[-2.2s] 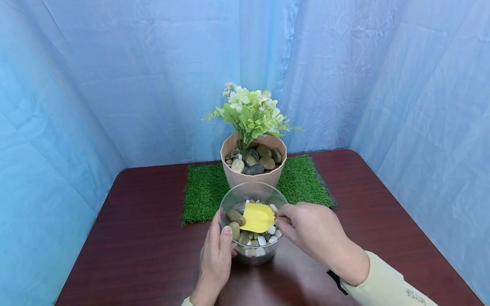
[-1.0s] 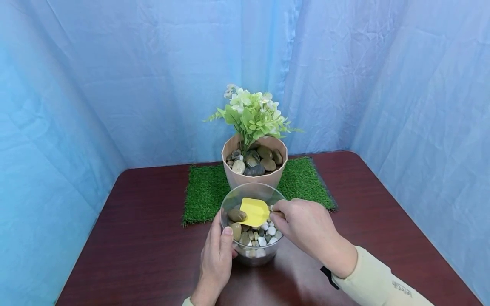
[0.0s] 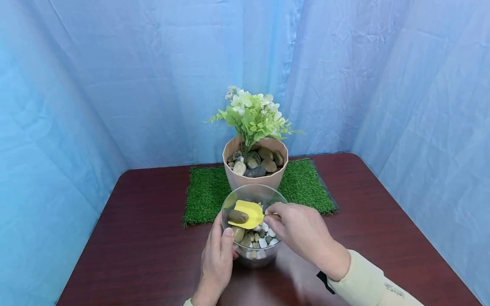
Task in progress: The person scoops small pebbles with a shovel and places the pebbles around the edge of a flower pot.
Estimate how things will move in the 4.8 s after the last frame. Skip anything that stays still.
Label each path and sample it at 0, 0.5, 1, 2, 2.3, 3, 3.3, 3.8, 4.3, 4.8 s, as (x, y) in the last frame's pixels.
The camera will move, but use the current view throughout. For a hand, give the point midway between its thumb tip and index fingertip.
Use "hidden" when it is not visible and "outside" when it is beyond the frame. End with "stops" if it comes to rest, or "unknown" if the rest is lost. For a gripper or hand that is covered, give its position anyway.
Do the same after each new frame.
small yellow shovel with wooden handle: (251, 214) (251, 212) (254, 207) (279, 178) (288, 171) (300, 165) stops
oblong dark brown pebble: (238, 217) (237, 214) (238, 209) (264, 178) (272, 171) (285, 164) (284, 164) (286, 164) (287, 164) hidden
right hand: (268, 215) (271, 214) (274, 209) (300, 181) (307, 176) (316, 168) stops

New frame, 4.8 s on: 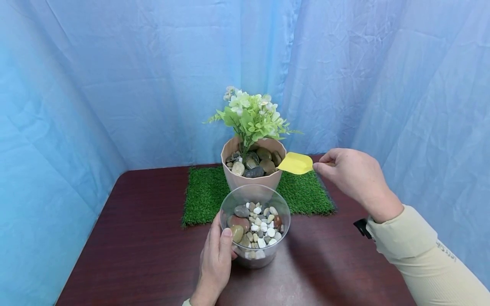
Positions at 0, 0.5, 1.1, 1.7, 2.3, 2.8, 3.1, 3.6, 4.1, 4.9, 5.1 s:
small yellow shovel with wooden handle: (299, 164) (299, 163) (292, 168) (278, 187) (268, 213) (263, 219) (259, 222) (252, 226) (248, 226) (248, 221) (248, 220)
rounded tan pebble: (237, 233) (237, 233) (237, 233) (237, 233) (237, 233) (237, 233) (237, 233) (234, 231) (232, 229) (231, 223) (230, 223)
right hand: (317, 167) (317, 166) (311, 173) (300, 191) (287, 212) (284, 216) (279, 218) (271, 219) (266, 218) stops

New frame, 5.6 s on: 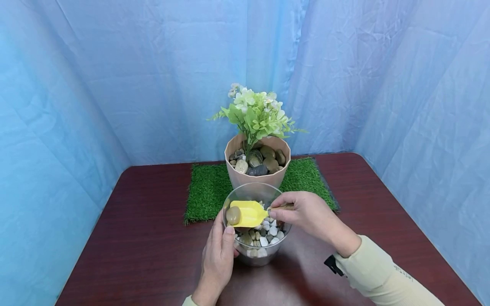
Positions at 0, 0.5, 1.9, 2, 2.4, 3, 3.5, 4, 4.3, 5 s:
small yellow shovel with wooden handle: (252, 213) (254, 209) (258, 164) (257, 164) (253, 162) (251, 162) (251, 160) (253, 162) (253, 165) (259, 196)
rounded tan pebble: (234, 215) (235, 209) (242, 159) (242, 159) (239, 158) (236, 158) stops
right hand: (271, 212) (276, 211) (274, 170) (273, 170) (267, 167) (265, 166) (267, 165) (269, 167) (271, 172) (281, 205)

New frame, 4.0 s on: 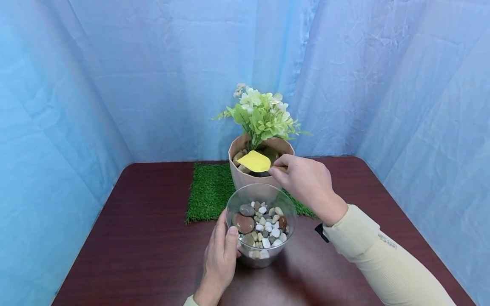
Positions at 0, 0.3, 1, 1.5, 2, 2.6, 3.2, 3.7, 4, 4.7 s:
small yellow shovel with wooden handle: (257, 162) (258, 166) (264, 197) (266, 213) (267, 220) (264, 220) (259, 218) (257, 217) stops
right hand: (274, 169) (275, 174) (285, 207) (286, 220) (284, 222) (285, 223) (278, 220) (274, 217) stops

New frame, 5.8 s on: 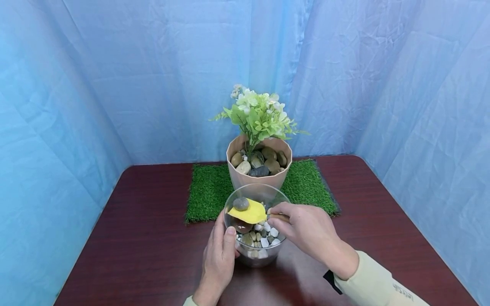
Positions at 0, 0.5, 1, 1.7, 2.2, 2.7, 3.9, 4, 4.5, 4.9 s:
small yellow shovel with wooden handle: (252, 212) (252, 208) (250, 202) (244, 176) (241, 162) (241, 156) stops
oval grey pebble: (241, 204) (241, 200) (238, 191) (233, 167) (232, 153) (235, 148) (236, 148) (236, 148) (236, 147) hidden
right hand: (271, 217) (271, 216) (271, 209) (263, 183) (257, 169) (256, 162) stops

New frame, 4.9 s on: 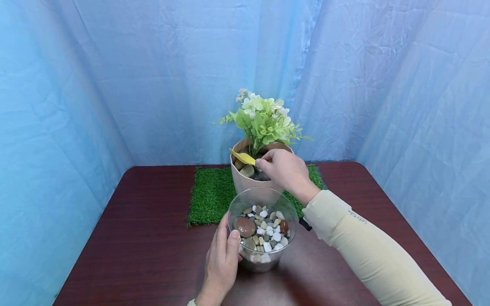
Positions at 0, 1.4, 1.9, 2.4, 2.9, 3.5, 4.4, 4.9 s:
small yellow shovel with wooden handle: (246, 158) (250, 156) (253, 169) (260, 187) (267, 204) (274, 221) (272, 228) (269, 227)
right hand: (259, 163) (268, 163) (276, 179) (285, 198) (290, 213) (295, 225) (300, 227) (294, 227)

